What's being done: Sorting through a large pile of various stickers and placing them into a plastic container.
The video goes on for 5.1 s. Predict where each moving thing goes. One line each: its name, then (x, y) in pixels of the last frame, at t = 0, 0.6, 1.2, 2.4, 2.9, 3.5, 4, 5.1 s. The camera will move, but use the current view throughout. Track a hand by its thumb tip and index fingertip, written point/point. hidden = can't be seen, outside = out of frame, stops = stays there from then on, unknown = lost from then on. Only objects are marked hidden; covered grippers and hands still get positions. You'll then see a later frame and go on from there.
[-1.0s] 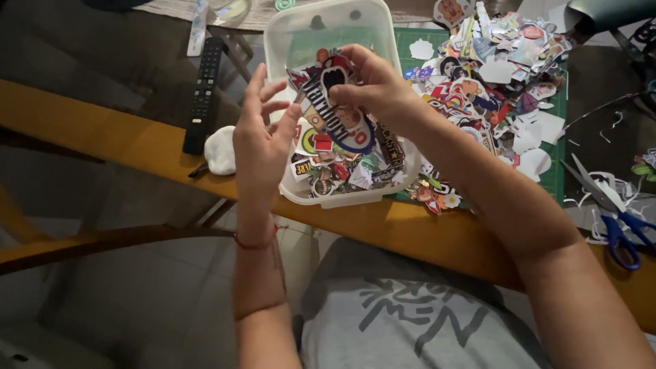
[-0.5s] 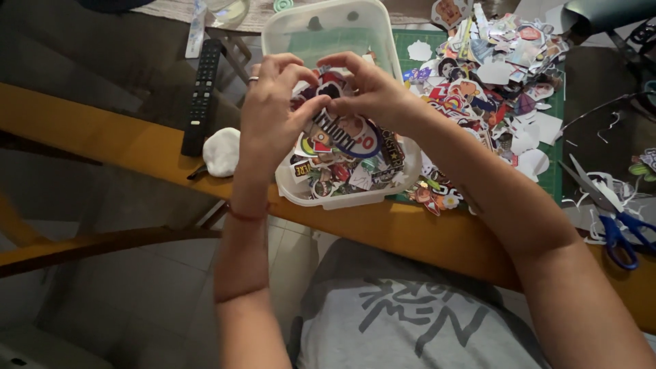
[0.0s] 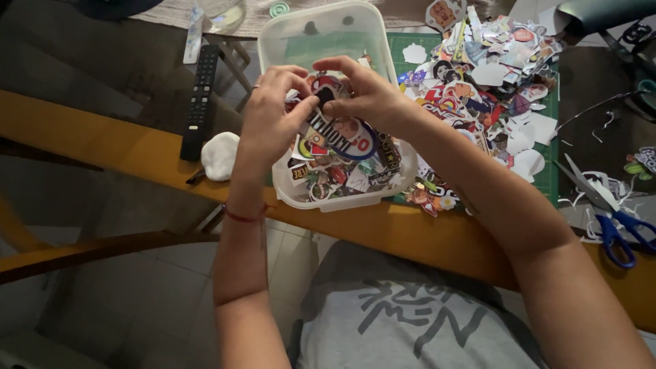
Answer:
bunch of assorted stickers: (332, 99) (333, 81) (330, 87) (330, 96) (329, 97) (326, 103) (328, 98) (330, 85)
small black sticker with white border: (324, 97) (298, 140) (306, 172) (306, 172) (306, 172) (306, 172) (306, 172) hidden
Marlboro logo sticker: (328, 131) (323, 105) (323, 113) (337, 129) (324, 192) stops
red and blue lettered sticker: hidden (302, 76) (297, 87) hidden (304, 109) (309, 118) (285, 108) hidden
round cartoon face sticker: (347, 128) (348, 113) (348, 117) (351, 122) (343, 120) (343, 127) (345, 122) (351, 115)
left hand: (314, 98)/(308, 99) (287, 134)/(291, 130) (289, 104)/(279, 106) (315, 115)/(316, 108) (315, 174)/(304, 167) (300, 121)/(289, 117) (263, 103)/(264, 97) (340, 133)/(340, 99)
right hand: (322, 109)/(314, 69) (326, 88)/(331, 44) (325, 97)/(327, 52) (326, 102)/(316, 77) (328, 99)/(321, 74) (325, 111)/(321, 101) (330, 103)/(322, 90) (330, 89)/(329, 78)

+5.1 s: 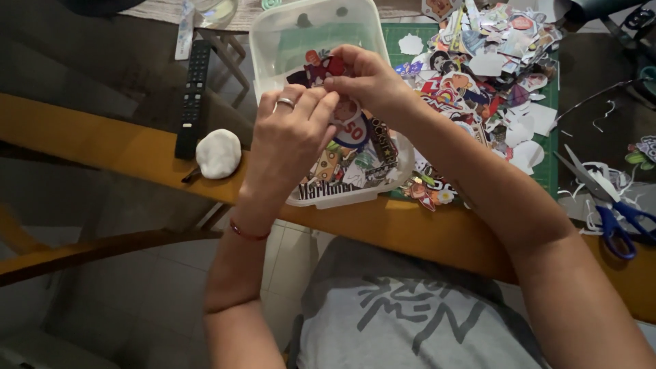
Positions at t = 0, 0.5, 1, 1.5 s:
round cartoon face sticker: (345, 109) (321, 120) (309, 152) (308, 153)
blue-rimmed oval Esso sticker: (350, 129) (355, 148) stops
left hand: (335, 128)/(333, 93) (308, 115)/(308, 117) (312, 161)/(299, 159) (316, 156)/(308, 160)
right hand: (323, 83)/(322, 71) (328, 71)/(328, 60) (325, 76)/(325, 66) (328, 71)/(327, 56)

